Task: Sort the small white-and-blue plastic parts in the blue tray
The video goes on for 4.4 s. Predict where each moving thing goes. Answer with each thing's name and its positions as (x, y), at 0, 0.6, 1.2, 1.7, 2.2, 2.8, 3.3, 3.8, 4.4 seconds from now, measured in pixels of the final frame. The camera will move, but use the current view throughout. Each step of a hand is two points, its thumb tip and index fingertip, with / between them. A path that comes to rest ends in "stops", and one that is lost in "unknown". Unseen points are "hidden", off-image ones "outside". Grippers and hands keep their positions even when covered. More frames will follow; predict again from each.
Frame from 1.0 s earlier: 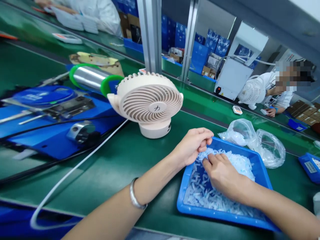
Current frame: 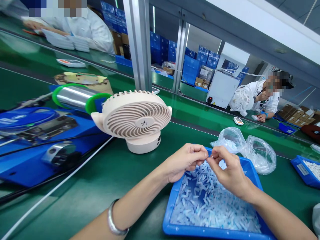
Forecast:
left hand: (213, 155)/(206, 160) (209, 149)/(206, 156) (210, 150)/(208, 158) (212, 153)/(208, 161) (211, 152)/(206, 165) (210, 150)/(203, 161) (211, 151)/(202, 165) (198, 148)/(196, 150) (202, 148)/(196, 152)
right hand: (210, 159)/(210, 159) (214, 155)/(209, 157) (213, 155)/(210, 153) (212, 156)/(208, 157) (212, 158)/(208, 163) (212, 159)/(208, 165) (212, 162)/(207, 167) (217, 182)/(214, 176) (214, 174)/(214, 175)

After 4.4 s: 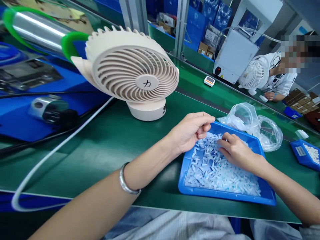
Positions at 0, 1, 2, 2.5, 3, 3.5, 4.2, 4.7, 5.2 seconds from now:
bunch of small white-and-blue plastic parts: hidden (199, 127) (200, 128) (204, 129) (202, 129) (205, 130) (209, 132) (212, 138) (209, 131)
left hand: (216, 120)/(209, 123) (212, 121)/(214, 123) (212, 125)/(215, 124) (216, 123)/(218, 128) (215, 121)/(218, 127) (218, 124)/(219, 128) (225, 136)/(227, 140) (218, 140)/(219, 149) (223, 135)/(221, 142)
right hand: (220, 147)/(220, 148) (234, 151)/(227, 150) (239, 175)/(232, 172) unknown

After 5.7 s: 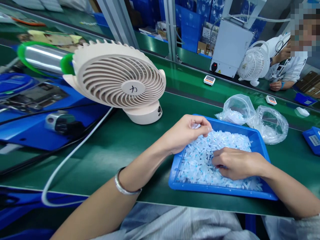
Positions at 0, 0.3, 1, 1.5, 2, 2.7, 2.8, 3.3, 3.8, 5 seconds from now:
left hand: (214, 129)/(212, 134) (213, 127)/(211, 133) (217, 130)/(218, 135) (218, 130)/(217, 136) (218, 130)/(216, 137) (217, 132)/(209, 144) (216, 130)/(208, 144) (213, 133)/(208, 140) (214, 132)/(206, 141) (197, 120)/(194, 117)
right hand: (224, 168)/(223, 174) (222, 171)/(216, 177) (221, 134)/(217, 133) (220, 133)/(216, 134) (220, 134)/(217, 135) (219, 138)/(211, 138) (218, 138)/(211, 138) (220, 136)/(215, 138) (220, 137)/(210, 137) (206, 149)/(204, 149)

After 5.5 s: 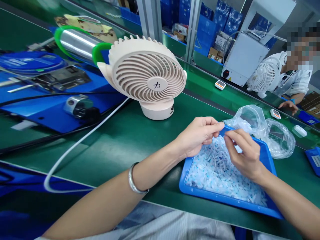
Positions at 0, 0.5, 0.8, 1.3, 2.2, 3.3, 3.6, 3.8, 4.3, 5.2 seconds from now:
left hand: (226, 125)/(220, 132) (226, 130)/(226, 135) (223, 134)/(225, 131) (229, 133)/(230, 138) (233, 135)/(229, 144) (231, 136)/(226, 148) (232, 134)/(225, 147) (230, 128)/(226, 144) (230, 136)/(224, 147) (231, 128)/(229, 146)
right hand: (227, 139)/(222, 139) (232, 135)/(227, 133) (225, 146)/(224, 150) (231, 138)/(227, 138) (233, 142)/(229, 144) (231, 147)/(226, 149) (231, 145)/(227, 143) (232, 144)/(229, 142) (234, 144)/(229, 148) (233, 142)/(229, 144)

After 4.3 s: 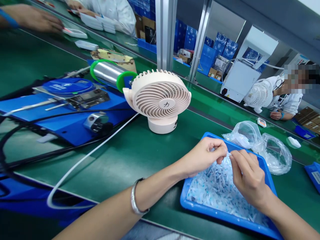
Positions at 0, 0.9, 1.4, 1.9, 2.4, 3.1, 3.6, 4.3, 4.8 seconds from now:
small white-and-blue plastic part: (229, 155) (228, 150) (233, 152) (235, 152) (236, 154) (222, 154) hidden hidden hidden
left hand: (228, 151)/(224, 160) (229, 143)/(228, 160) (232, 141)/(228, 164) (232, 147)/(230, 155) (232, 147)/(223, 155) (228, 137)/(228, 153) (233, 152)/(231, 159) (235, 157)/(227, 167) (235, 160)/(229, 170)
right hand: (233, 158)/(228, 161) (232, 156)/(228, 158) (236, 159)/(235, 158) (238, 159)/(236, 158) (239, 160)/(238, 159) (225, 159)/(224, 156) (241, 186)/(238, 192) (231, 200)/(237, 211) (236, 203)/(239, 209)

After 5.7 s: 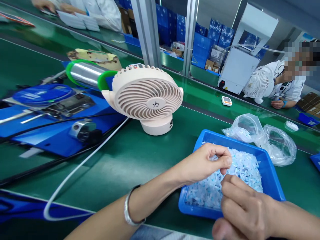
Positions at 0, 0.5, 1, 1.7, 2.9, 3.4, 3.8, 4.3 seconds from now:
left hand: (233, 162)/(228, 172) (231, 154)/(229, 168) (231, 153)/(227, 167) (232, 153)/(228, 166) (236, 156)/(227, 166) (233, 154)/(228, 167) (235, 159)/(230, 170) (232, 151)/(229, 161)
right hand: (217, 227)/(233, 226) (266, 164)/(260, 191) (265, 140)/(262, 169) (268, 140)/(263, 170) (245, 204)/(250, 217) (254, 191)/(254, 209) (239, 209)/(246, 221) (263, 158)/(258, 185)

